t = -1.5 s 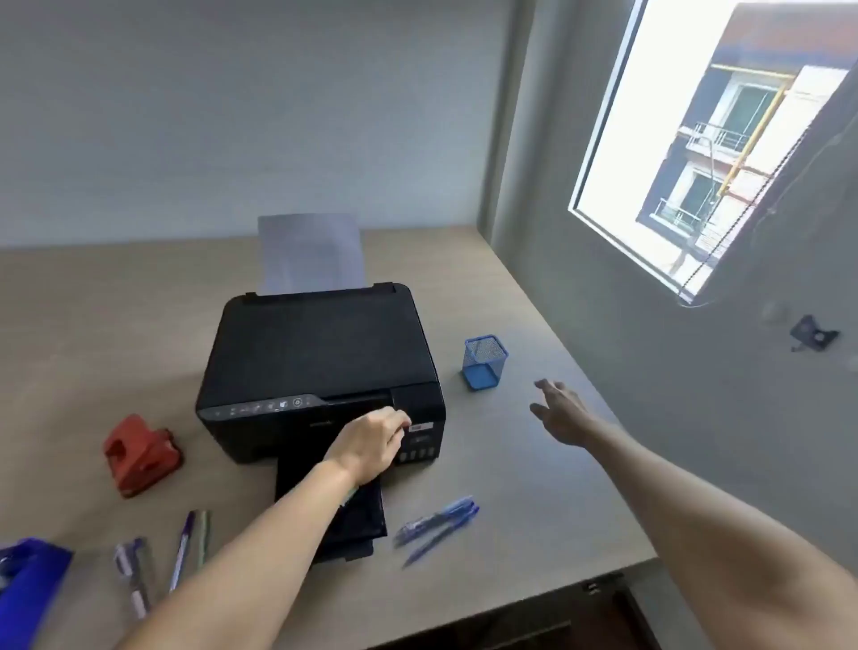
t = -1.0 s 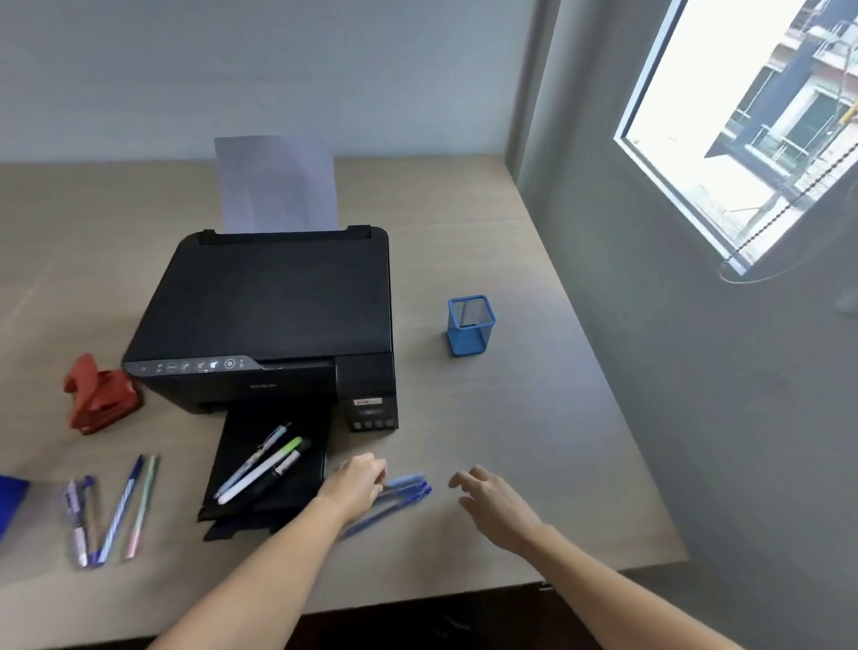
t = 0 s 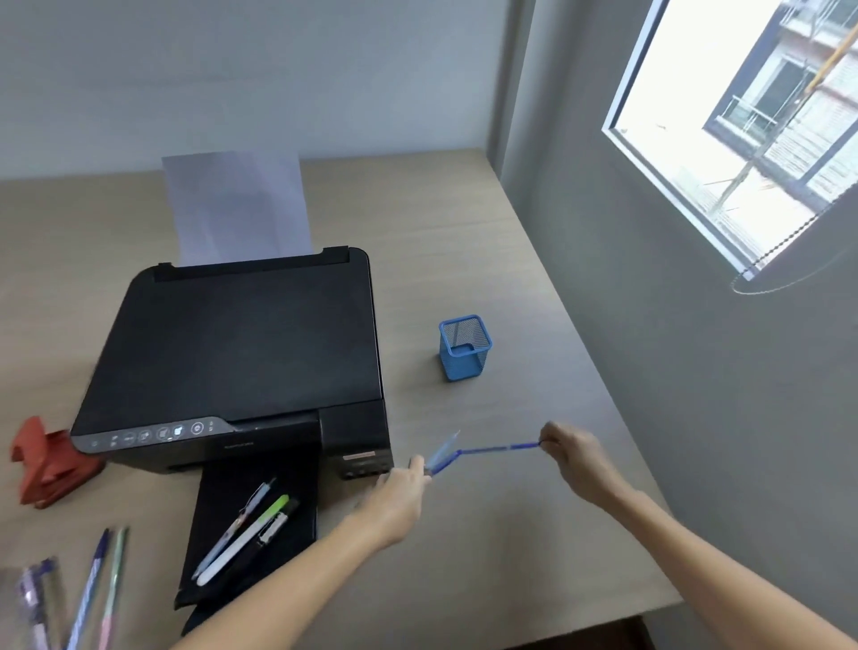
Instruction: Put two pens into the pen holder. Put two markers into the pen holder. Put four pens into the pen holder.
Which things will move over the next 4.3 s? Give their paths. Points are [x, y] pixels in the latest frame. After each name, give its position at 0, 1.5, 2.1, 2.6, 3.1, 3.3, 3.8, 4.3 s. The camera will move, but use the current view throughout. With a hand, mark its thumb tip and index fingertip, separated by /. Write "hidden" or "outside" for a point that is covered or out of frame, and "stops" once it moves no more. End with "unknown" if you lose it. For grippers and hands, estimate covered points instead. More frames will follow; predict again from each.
thin blue pen: [501, 448] [476, 348] [476, 348] [476, 348] hidden hidden hidden hidden
green-capped white marker and grey pen: [240, 535] [249, 524] [257, 519] [414, 392] hidden hidden hidden hidden
black marker: [263, 539] [274, 530] [313, 535] [522, 389] [480, 335] [473, 341] hidden hidden
left hand: [426, 472]/[416, 480] [232, 526]/[230, 522] [238, 540]/[236, 521] [402, 407]/[379, 426] [448, 338]/[444, 336] [452, 335]/[444, 335] [307, 323]/[309, 305] outside
right hand: [550, 445]/[552, 451] [297, 524]/[289, 509] [335, 524]/[341, 515] [554, 409]/[554, 411] [489, 328]/[498, 328] [485, 327]/[490, 328] [368, 293]/[362, 287] [34, 487]/[40, 491]

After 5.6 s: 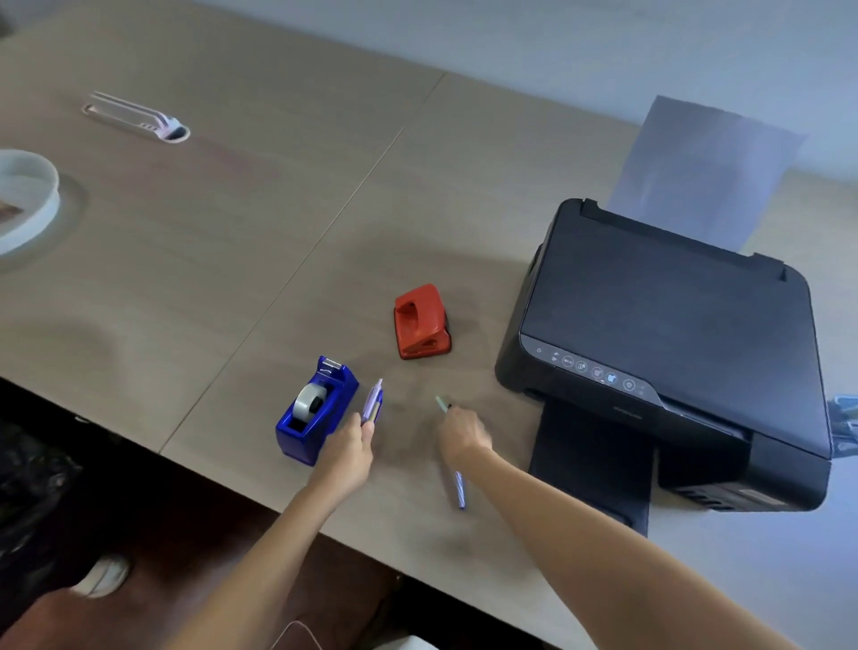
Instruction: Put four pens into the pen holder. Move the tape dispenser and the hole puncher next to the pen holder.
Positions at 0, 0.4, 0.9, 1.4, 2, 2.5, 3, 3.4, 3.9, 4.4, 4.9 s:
lilac pen and blue-capped pen: [371, 405] [485, 333] outside outside hidden hidden hidden hidden hidden hidden hidden
mint green pen and blue striped pen: [452, 453] [587, 325] outside hidden hidden hidden hidden hidden hidden hidden hidden
blue mesh pen holder: [843, 426] [843, 426] [843, 426] [843, 426] [843, 427] [844, 401] [828, 402] stops
blue tape dispenser: [316, 410] [316, 410] [316, 410] [316, 410] [316, 410] [316, 410] [316, 410] [316, 410] [325, 406] [369, 388] [819, 451]
red hole puncher: [422, 322] [422, 322] [422, 322] [422, 322] [422, 322] [422, 322] [422, 322] [422, 322] [420, 322] [473, 258] outside
left hand: [368, 421]/[361, 440] [476, 352]/[470, 368] outside outside outside/[845, 410] outside/[852, 396] outside/[856, 285] [447, 333]/[430, 323] [322, 415]/[314, 414] [389, 391]/[362, 393] outside/[857, 450]
right hand: [459, 428]/[451, 425] [593, 327]/[586, 364] outside outside outside outside outside [555, 248]/[540, 249] [426, 323]/[434, 324] [495, 267]/[507, 266] outside

